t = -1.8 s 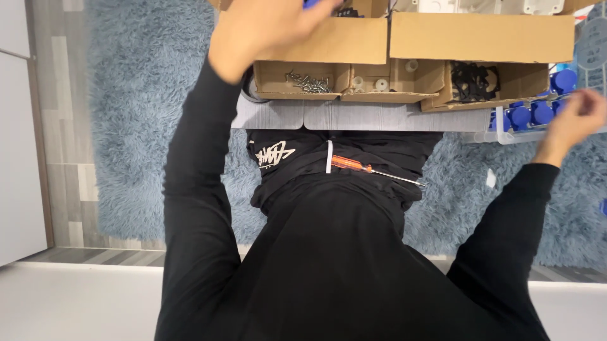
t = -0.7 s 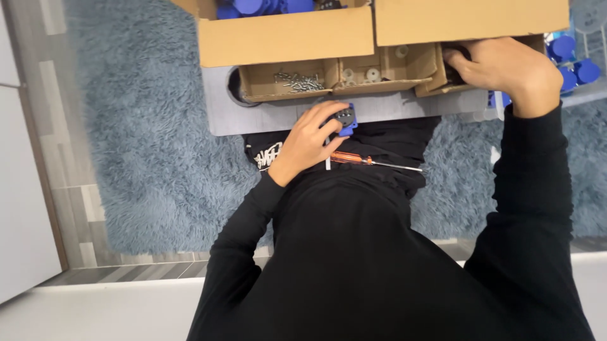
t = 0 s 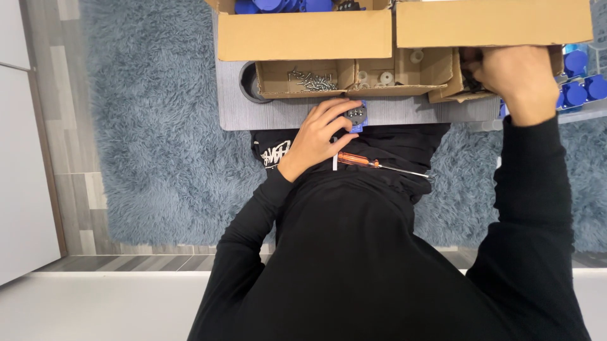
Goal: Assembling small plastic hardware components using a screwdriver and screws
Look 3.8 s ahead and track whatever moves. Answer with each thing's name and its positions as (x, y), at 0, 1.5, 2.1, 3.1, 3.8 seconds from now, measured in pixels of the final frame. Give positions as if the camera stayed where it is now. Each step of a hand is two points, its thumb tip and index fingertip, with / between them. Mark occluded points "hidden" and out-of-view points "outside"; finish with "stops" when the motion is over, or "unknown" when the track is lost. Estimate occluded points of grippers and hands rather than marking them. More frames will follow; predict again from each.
left hand: (359, 133)/(348, 131) (343, 123)/(348, 119) (344, 121)/(350, 117) (345, 122)/(348, 119) (342, 123)/(344, 126)
right hand: (472, 62)/(478, 46) (371, 119)/(371, 110) (370, 118)/(368, 119) (366, 118)/(366, 116) (371, 120)/(364, 124)

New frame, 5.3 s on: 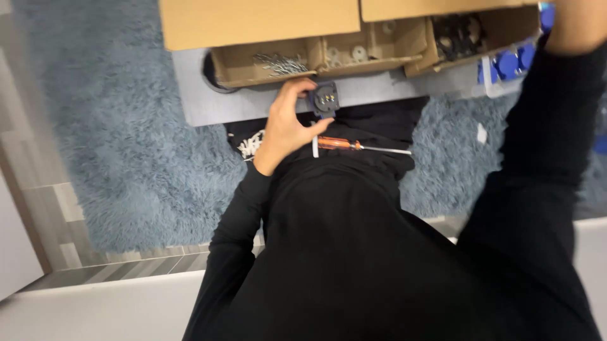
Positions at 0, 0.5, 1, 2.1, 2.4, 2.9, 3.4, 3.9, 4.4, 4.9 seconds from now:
blue socket with flip lid and black terminal back: (324, 99) (321, 107) (317, 105) (344, 112) (336, 136) (325, 118) (325, 114) (346, 114) (347, 120) (324, 120)
white plastic socket housing: hidden hidden hidden (362, 90) (343, 110) (327, 96) (325, 93) (351, 93) (354, 99) (328, 100)
small white round plug: hidden hidden hidden hidden hidden hidden hidden (403, 60) (417, 90) (360, 102)
left hand: (332, 118)/(312, 87) (328, 125)/(312, 89) (322, 129)/(305, 82) (360, 138)/(337, 92) (349, 156)/(342, 82) (338, 127)/(322, 85) (338, 119)/(319, 82) (361, 121)/(349, 80) (364, 127)/(351, 82) (340, 129)/(321, 84)

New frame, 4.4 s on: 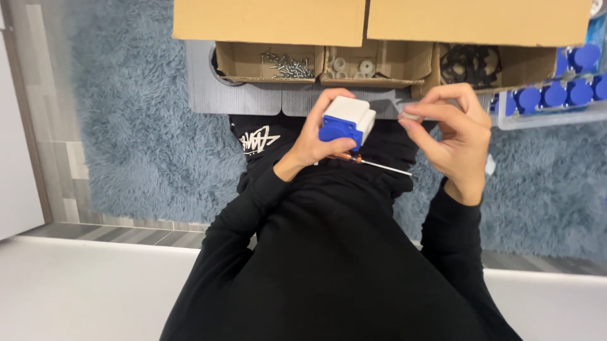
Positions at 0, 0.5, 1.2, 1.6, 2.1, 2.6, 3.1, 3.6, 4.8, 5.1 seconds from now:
blue socket with flip lid and black terminal back: (340, 133) (319, 128) (332, 134) (338, 143) (330, 160) (330, 165) (320, 123) (326, 112) (328, 106) (328, 106)
white plastic socket housing: (350, 113) (326, 109) (336, 112) (340, 121) (335, 142) (339, 151) (319, 112) (323, 109) stops
small white round plug: (411, 116) (353, 118) (360, 122) (364, 122) hidden hidden hidden hidden hidden hidden
orange-handled screwdriver: (358, 159) (358, 159) (358, 159) (358, 159) (355, 159) (352, 158) (350, 157) (364, 149) (338, 77) (317, 63)
left hand: (354, 143)/(350, 95) (331, 140)/(321, 92) (348, 146)/(334, 98) (356, 157)/(338, 100) (343, 166)/(336, 126) (337, 168)/(348, 142) (329, 143)/(317, 98) (334, 132)/(317, 90) (331, 129)/(310, 89) (330, 127)/(309, 89)
right hand: (402, 115)/(410, 105) (351, 123)/(357, 113) (361, 123)/(362, 118) (367, 122)/(366, 120) (355, 109)/(344, 142) (347, 123)/(349, 147) (322, 157)/(331, 145) (362, 163)/(363, 144) (367, 95)/(404, 81) (343, 75)/(371, 59)

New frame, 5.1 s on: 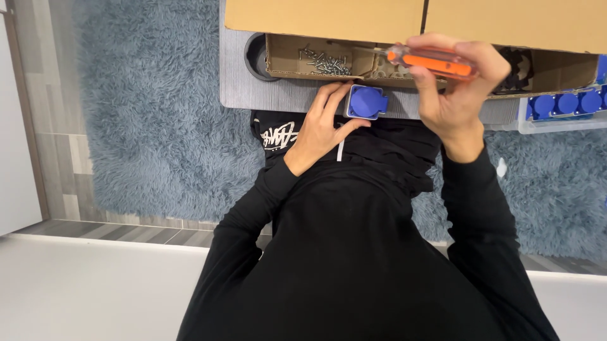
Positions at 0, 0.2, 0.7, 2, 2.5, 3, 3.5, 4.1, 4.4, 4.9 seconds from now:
orange-handled screwdriver: (398, 55) (382, 52) (397, 56) (480, 86) (474, 90) (444, 101) (433, 100) (427, 101) (426, 102) (433, 95)
small silver screw: hidden (326, 46) (327, 47) (338, 82) (356, 104) (378, 114) stops
left hand: (368, 124)/(350, 85) (368, 123)/(350, 84) (369, 122)/(350, 84) (337, 87)/(340, 77) (355, 108)/(358, 98) (381, 126)/(380, 100) (379, 118)/(381, 100) stops
right hand: (418, 69)/(456, 52) (400, 66)/(434, 48) (419, 68)/(459, 53) (567, 95)/(570, 61) (545, 99)/(520, 64) (479, 102)/(559, 56) (445, 104)/(509, 57) (412, 113)/(472, 55) (451, 107)/(480, 45) (410, 100)/(490, 45)

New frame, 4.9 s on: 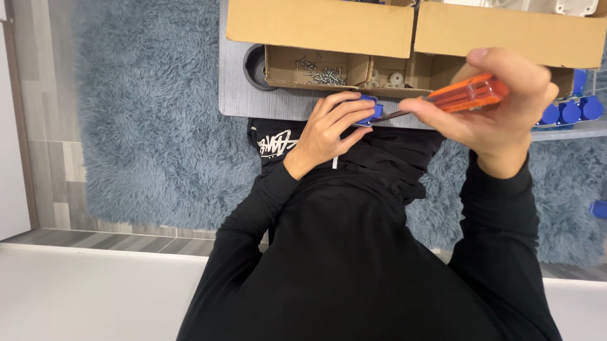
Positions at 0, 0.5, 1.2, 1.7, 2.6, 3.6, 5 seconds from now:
orange-handled screwdriver: (425, 103) (413, 110) (408, 103) (416, 104) (409, 108) (405, 115) (402, 119)
right hand: (403, 109)/(475, 58) (437, 118)/(451, 66) (433, 108)/(447, 60) (399, 100)/(453, 58) (392, 108)/(440, 67) (397, 127)/(427, 87) (392, 123)/(416, 98)

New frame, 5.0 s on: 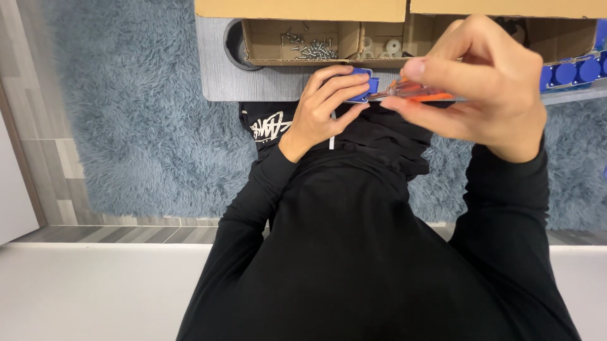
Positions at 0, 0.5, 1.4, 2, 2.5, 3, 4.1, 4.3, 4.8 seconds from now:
orange-handled screwdriver: (396, 91) (394, 94) (435, 64) (357, 39) (458, 64) (467, 88) (474, 63) (457, 45) (414, 44)
small silver screw: hidden hidden hidden hidden (319, 39) (320, 86) (377, 86) (374, 77) (365, 76)
left hand: (370, 101)/(368, 85) (370, 102)/(367, 86) (370, 101)/(367, 88) (369, 103)/(367, 88) (328, 91)/(312, 66) (324, 90)/(328, 76) (364, 111)/(349, 78) (370, 109)/(352, 76) (370, 101)/(355, 76)
right hand: (385, 96)/(409, 66) (402, 110)/(417, 64) (485, 75)/(517, 53) (373, 48)/(404, 30) (519, 74)/(575, 57) (541, 93)/(587, 73) (529, 54)/(523, 26) (499, 32)/(510, 7) (439, 36)/outside

